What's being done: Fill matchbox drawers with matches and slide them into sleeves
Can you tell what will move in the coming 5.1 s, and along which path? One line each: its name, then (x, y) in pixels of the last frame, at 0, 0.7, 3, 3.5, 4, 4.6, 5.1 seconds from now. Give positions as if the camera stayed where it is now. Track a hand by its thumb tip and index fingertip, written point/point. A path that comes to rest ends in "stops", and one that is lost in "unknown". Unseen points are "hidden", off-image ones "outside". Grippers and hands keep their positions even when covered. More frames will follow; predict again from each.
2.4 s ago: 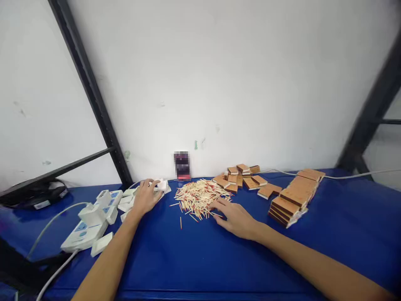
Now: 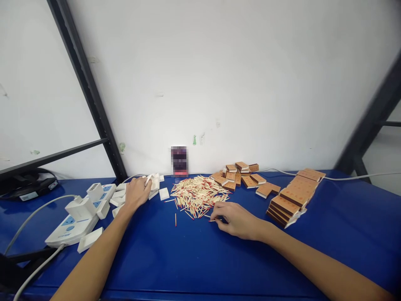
white matchbox drawer: (150, 180) (151, 180) (205, 230) (205, 230) (205, 230) (207, 234) (208, 241)
left hand: (150, 180)/(148, 187) (151, 182)/(153, 179) outside (185, 200)/(193, 202) (183, 206)/(186, 208) (198, 229)/(200, 228) (180, 201)/(182, 206)
right hand: (219, 220)/(212, 223) (218, 219)/(217, 222) (219, 220)/(218, 221) (222, 213)/(215, 212) (225, 212)/(214, 213) (229, 215)/(222, 222) (234, 219)/(224, 225)

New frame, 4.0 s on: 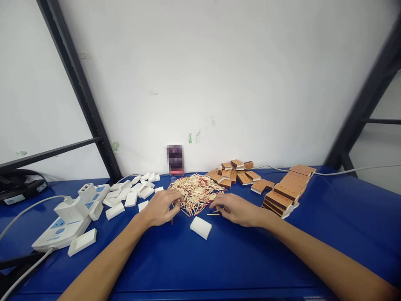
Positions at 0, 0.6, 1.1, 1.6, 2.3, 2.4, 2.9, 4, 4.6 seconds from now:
white matchbox drawer: (201, 227) (202, 230) (202, 237) stops
small bunch of red-tipped matches: hidden (219, 225) (226, 226) (231, 236) (230, 237) (230, 235) (202, 220) stops
left hand: (178, 204)/(182, 206) (193, 226)/(196, 225) (175, 199)/(178, 204) (169, 214)/(177, 211) (176, 217)/(184, 215) (176, 218)/(184, 217) (182, 221)/(188, 223) (185, 224)/(186, 224) (189, 219)/(192, 219)
right hand: (221, 209)/(210, 211) (225, 212)/(218, 219) (230, 215)/(220, 222) (232, 228)/(219, 240) (237, 235)/(229, 243) (237, 234)/(229, 239) (206, 218)/(207, 221) (205, 222)/(205, 222) (217, 219)/(211, 218)

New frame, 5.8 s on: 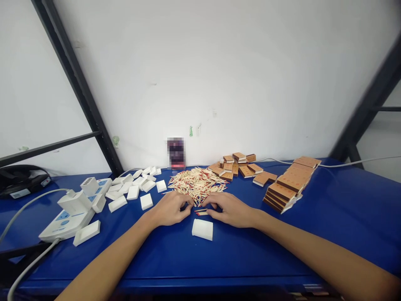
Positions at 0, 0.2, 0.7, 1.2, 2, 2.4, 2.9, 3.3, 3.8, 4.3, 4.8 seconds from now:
white matchbox drawer: (202, 229) (202, 229) (202, 229) (202, 229) (202, 229) (202, 229) (202, 229) (202, 229) (207, 235) stops
small bunch of red-tipped matches: (202, 212) (202, 212) (202, 212) (202, 212) (202, 212) (202, 212) (203, 210) (205, 213) (209, 215) stops
left hand: (188, 207)/(192, 210) (188, 207)/(194, 206) (191, 208)/(197, 209) (188, 211)/(199, 211) (195, 211)/(198, 213) (194, 209)/(198, 211) (196, 211)/(193, 214) (192, 207)/(196, 208) (203, 234)/(199, 227) (197, 213)/(197, 215) (202, 230)/(201, 231)
right hand: (209, 211)/(205, 210) (209, 210)/(207, 212) (211, 204)/(204, 204) (211, 205)/(204, 205) (209, 206)/(210, 210) (206, 209)/(209, 212) (205, 212)/(207, 214) (208, 214)/(206, 215) (211, 201)/(202, 200) (210, 203)/(204, 203) (210, 204)/(209, 207)

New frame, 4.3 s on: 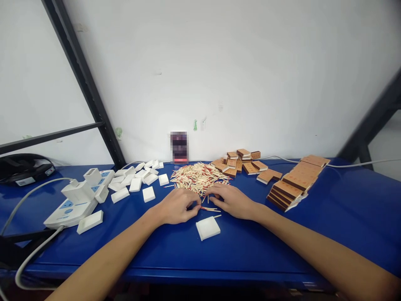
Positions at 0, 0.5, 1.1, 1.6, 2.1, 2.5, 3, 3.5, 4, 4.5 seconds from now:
left hand: (199, 207)/(199, 210) (204, 224)/(203, 225) (202, 209)/(205, 207) (201, 209)/(208, 209) (198, 206)/(201, 208) (199, 207)/(201, 209) (198, 205)/(198, 207) (200, 206)/(199, 209) (202, 207)/(201, 209) (198, 202)/(199, 204)
right hand: (212, 198)/(206, 198) (212, 199)/(211, 202) (214, 202)/(213, 205) (221, 199)/(209, 205) (216, 201)/(214, 202) (208, 203)/(211, 204) (213, 201)/(212, 204) (211, 202)/(212, 203) stops

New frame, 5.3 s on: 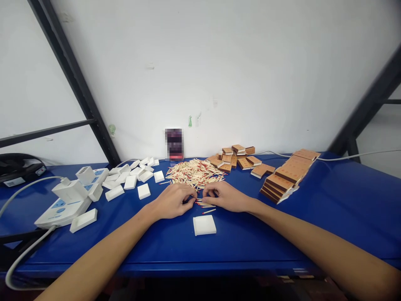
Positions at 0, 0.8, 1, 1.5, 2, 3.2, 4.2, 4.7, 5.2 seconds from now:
left hand: (193, 199)/(195, 202) (188, 194)/(193, 192) (189, 194)/(193, 193) (192, 200)/(197, 200) stops
right hand: (202, 200)/(205, 202) (209, 190)/(207, 190) (211, 190)/(209, 192) (208, 193)/(216, 198) (212, 194)/(207, 196) (204, 199)/(206, 202) (201, 204)/(207, 203) (201, 203)/(207, 203) (204, 213)/(207, 201)

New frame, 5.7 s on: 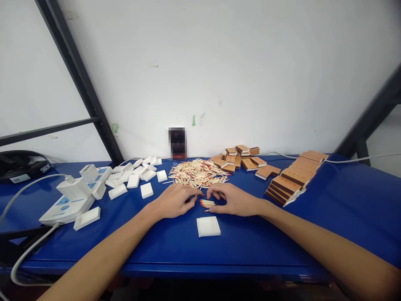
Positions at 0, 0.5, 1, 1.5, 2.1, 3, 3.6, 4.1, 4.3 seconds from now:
left hand: (194, 198)/(203, 196) (194, 197)/(200, 198) (195, 198)/(204, 195) (194, 197)/(200, 195) (196, 200)/(203, 201) (198, 199)/(201, 199) (200, 199)/(201, 201) (203, 203)/(199, 201) (203, 202)/(200, 201)
right hand: (209, 211)/(210, 201) (210, 196)/(202, 197) (211, 195)/(204, 197) (216, 191)/(209, 193) (212, 196)/(211, 198) (210, 198)/(209, 199) (207, 202)/(207, 202) stops

